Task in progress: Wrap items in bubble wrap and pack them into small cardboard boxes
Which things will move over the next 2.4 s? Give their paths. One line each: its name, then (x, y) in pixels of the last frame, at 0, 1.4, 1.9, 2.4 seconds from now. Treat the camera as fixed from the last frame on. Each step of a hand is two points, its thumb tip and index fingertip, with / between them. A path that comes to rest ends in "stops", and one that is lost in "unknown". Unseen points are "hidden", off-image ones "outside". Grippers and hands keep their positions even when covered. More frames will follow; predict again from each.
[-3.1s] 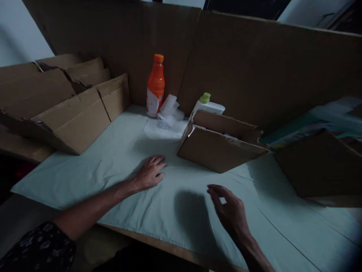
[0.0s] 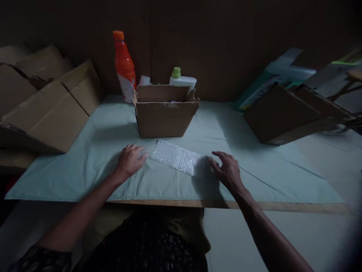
bubble wrap sheet: (178, 158) (160, 99) (162, 100) (164, 100)
left hand: (145, 155)/(143, 151) (142, 106)/(142, 107) (151, 100)/(148, 102) (148, 124)/(138, 108)
right hand: (211, 159)/(212, 154) (183, 104)/(180, 106) (174, 99)/(180, 103) (187, 115)/(187, 109)

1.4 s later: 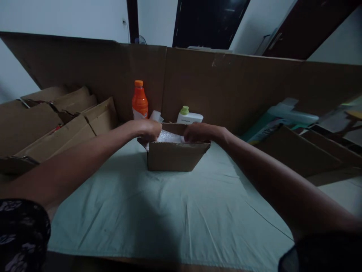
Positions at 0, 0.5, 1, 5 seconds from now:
small open cardboard box: (174, 151) (174, 151) (176, 150) (112, 121)
small open cardboard box with red packets: (300, 155) (300, 155) (300, 155) (204, 165)
bubble wrap sheet: (170, 138) (172, 140) (174, 138) (114, 110)
left hand: (152, 142)/(152, 144) (161, 137)/(158, 139) (155, 159)/(146, 141) unknown
right hand: (190, 141)/(188, 143) (183, 137)/(188, 141) (195, 153)/(195, 145) (214, 193)/(214, 188)

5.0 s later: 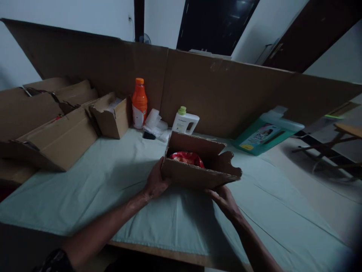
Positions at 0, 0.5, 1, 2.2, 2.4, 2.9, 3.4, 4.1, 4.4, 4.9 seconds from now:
small open cardboard box with red packets: (198, 165) (171, 162) (172, 160) (164, 160) (165, 160) (166, 159) (162, 158) (160, 152) stops
long bubble wrap strip: (153, 120) (153, 120) (158, 115) (226, 190) (228, 191) (234, 196) (234, 196) (229, 191) (219, 194) (175, 198)

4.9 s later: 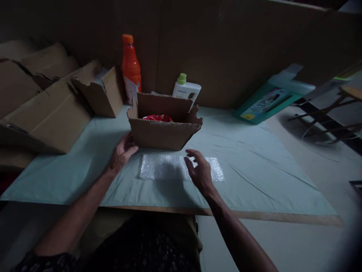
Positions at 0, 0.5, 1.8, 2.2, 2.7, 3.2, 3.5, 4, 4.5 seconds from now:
small open cardboard box with red packets: (164, 125) (176, 119) stops
long bubble wrap strip: (180, 168) (180, 168) (172, 200) (166, 195) (167, 182) (167, 177) (166, 176) (163, 176) (164, 183)
left hand: (139, 145)/(135, 131) (154, 141)/(147, 123) (150, 152)/(153, 148) (144, 193)/(159, 179) (154, 200)/(157, 182) (159, 209)/(164, 196) (156, 195)/(161, 183) stops
right hand: (182, 157)/(182, 150) (191, 145)/(194, 135) (198, 236)/(194, 208) (177, 258)/(169, 229) (183, 224)/(184, 200) (176, 208)/(168, 203) (175, 202)/(172, 194) (174, 198)/(171, 189) (174, 199)/(170, 190)

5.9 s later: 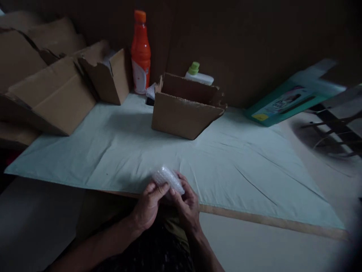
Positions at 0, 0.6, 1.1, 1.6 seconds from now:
long bubble wrap strip: (168, 180) (250, 110) (221, 107) (203, 105)
left hand: (168, 182)/(169, 178) (166, 109)/(177, 105) (167, 110)/(177, 109) (163, 119)/(158, 102)
right hand: (172, 190)/(171, 180) (250, 113)/(255, 105) (199, 108)/(198, 109) (203, 126)/(206, 118)

